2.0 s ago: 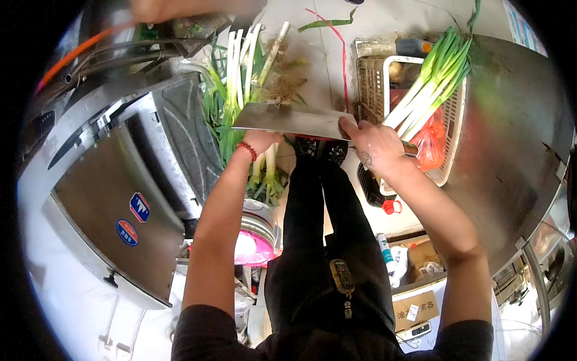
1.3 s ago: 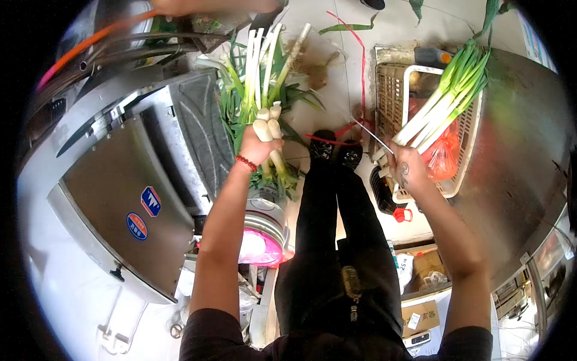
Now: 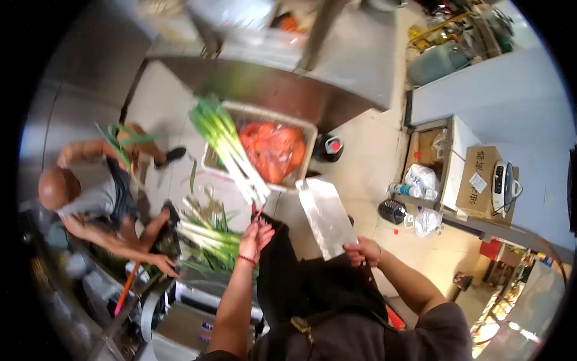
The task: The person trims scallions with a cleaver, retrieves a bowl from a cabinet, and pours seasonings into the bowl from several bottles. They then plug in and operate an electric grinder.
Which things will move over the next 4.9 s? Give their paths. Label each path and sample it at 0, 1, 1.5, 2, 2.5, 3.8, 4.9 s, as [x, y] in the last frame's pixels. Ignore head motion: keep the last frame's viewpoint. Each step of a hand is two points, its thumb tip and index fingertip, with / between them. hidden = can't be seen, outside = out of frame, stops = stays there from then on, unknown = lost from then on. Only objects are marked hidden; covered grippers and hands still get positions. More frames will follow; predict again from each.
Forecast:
steel cleaver: [328, 221] [458, 166] [474, 85] [449, 15] outside hidden outside
left hand: [254, 224]/[262, 223] [407, 176]/[399, 168] [423, 8]/[419, 3] outside outside outside [432, 5]/[429, 4]
right hand: [345, 246]/[350, 247] [465, 183]/[465, 183] [480, 96]/[480, 98] [456, 21]/[457, 22] outside outside outside

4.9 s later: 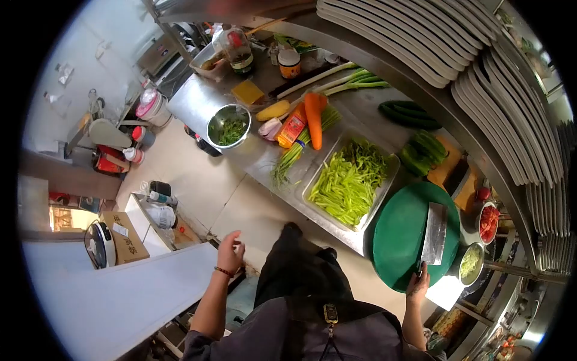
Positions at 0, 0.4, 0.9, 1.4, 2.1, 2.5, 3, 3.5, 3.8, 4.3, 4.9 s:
yellow block in clear plastic wrap: [248, 93] [248, 93] [248, 93] [248, 93] [253, 95] [253, 86] [292, 144] [393, 234] [412, 234] [399, 233] hidden
left hand: [243, 246]/[239, 233] [211, 131]/[206, 127] [209, 114]/[210, 111] [185, 162]/[181, 154] [244, 92]/[256, 82] [250, 93]/[258, 80] [286, 146]/[297, 135] [394, 235]/[392, 217] [400, 233]/[395, 202] [241, 223]/[241, 215] [186, 228]/[184, 224]
right hand: [416, 276]/[425, 263] [401, 261]/[409, 250] [342, 221]/[342, 211] [335, 223]/[336, 216] [341, 242]/[342, 240] [297, 259]/[299, 255] [330, 250]/[335, 241] [406, 288]/[411, 282] [402, 300]/[405, 294] [322, 271]/[325, 274] [219, 142]/[218, 144]

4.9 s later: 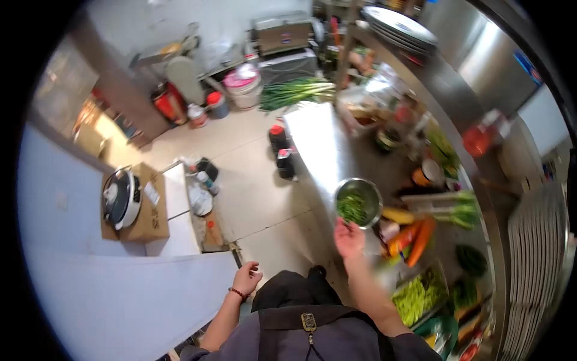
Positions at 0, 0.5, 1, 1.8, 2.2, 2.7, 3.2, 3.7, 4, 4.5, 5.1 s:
curtain panel with chef picture: hidden [55, 116] [55, 116] [55, 116] [56, 113] [50, 151] hidden hidden hidden hidden hidden
left hand: [261, 275]/[257, 266] [213, 221]/[208, 218] [173, 130]/[169, 128] [115, 110]/[117, 112] [71, 124]/[71, 123] [56, 164]/[56, 164] [53, 178]/[52, 180] [55, 169]/[55, 168] [70, 123]/[70, 122] [85, 107]/[86, 106] [101, 84]/[101, 84]
right hand: [350, 223]/[343, 219] [299, 212]/[307, 212] [270, 144]/[278, 141] [184, 82]/[187, 84] [101, 86]/[100, 88] [87, 101]/[86, 102] [86, 112]/[86, 112] [84, 112]/[85, 111] [94, 102]/[96, 99] [105, 91]/[109, 88] [109, 91]/[109, 92]

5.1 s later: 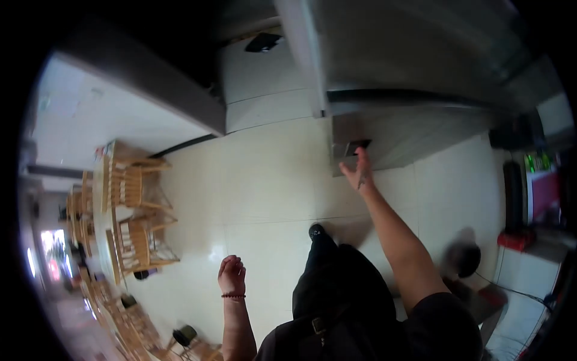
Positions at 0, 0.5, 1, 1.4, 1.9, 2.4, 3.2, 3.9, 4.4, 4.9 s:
steel lower cabinet door: [406, 137] [461, 216] [472, 201] [450, 210] [455, 207] [448, 206] [443, 150] hidden hidden hidden
white bowl with blue emblem: hidden [359, 145] [359, 145] [359, 145] [363, 149] [355, 278] [474, 214] [535, 112] [516, 25] hidden
left hand: [235, 259]/[234, 256] [371, 224]/[372, 221] [360, 163]/[357, 163] [344, 137]/[342, 137] [360, 156]/[350, 149] [340, 282]/[346, 276] [469, 217]/[470, 211] [537, 116]/[534, 111] unknown
right hand: [342, 165]/[358, 149] [417, 277]/[422, 271] [469, 274]/[470, 276] [463, 308]/[462, 314] [470, 282]/[472, 284] [411, 273]/[431, 274] [470, 302]/[469, 301] [533, 190]/[531, 186] [525, 118]/[523, 117] [508, 63]/[506, 63]

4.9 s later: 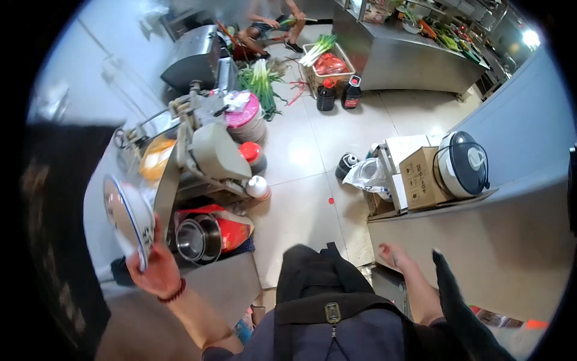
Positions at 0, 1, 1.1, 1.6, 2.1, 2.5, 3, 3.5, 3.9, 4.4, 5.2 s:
white bowl with blue emblem: [129, 221] [282, 39] [284, 33] [286, 12] [270, 10] [270, 6] [266, 11] [263, 11] [261, 17] [270, 20] [277, 21]
left hand: [138, 257]/[132, 221] [276, 46]/[279, 50] [279, 40]/[282, 44] [280, 16]/[284, 21] [265, 15]/[269, 20] [264, 11]/[267, 16] [262, 16]/[264, 21] [258, 16]/[260, 21] [255, 22]/[256, 28] [263, 27]/[263, 33] [273, 21]/[274, 23]
right hand: [381, 252]/[379, 248] [352, 101]/[350, 100] [350, 77]/[348, 77] [339, 79]/[340, 82] [342, 53]/[341, 54] [315, 33]/[316, 36] [314, 26]/[314, 27] [308, 24]/[309, 26] [302, 29]/[304, 30] [314, 42]/[318, 44] [317, 37]/[316, 35]

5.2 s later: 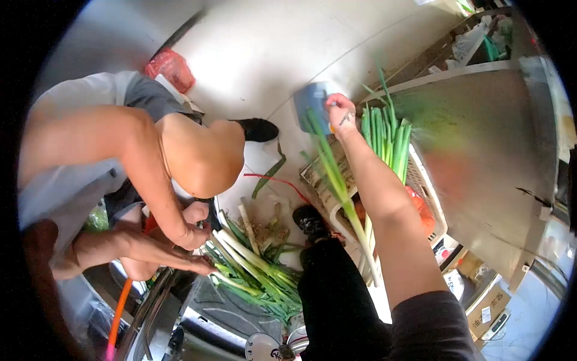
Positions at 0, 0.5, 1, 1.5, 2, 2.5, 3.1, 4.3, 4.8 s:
white bowl with blue emblem: [262, 348] outside outside [450, 356] [511, 319] [546, 239] [553, 193] hidden hidden
dark seasoning jug with orange cap: [316, 108] hidden outside outside [500, 338] [557, 273] hidden hidden hidden
left hand: [153, 217]/[156, 200] outside outside outside [509, 338]/[510, 326] [546, 258]/[546, 243] [556, 210]/[553, 199] unknown

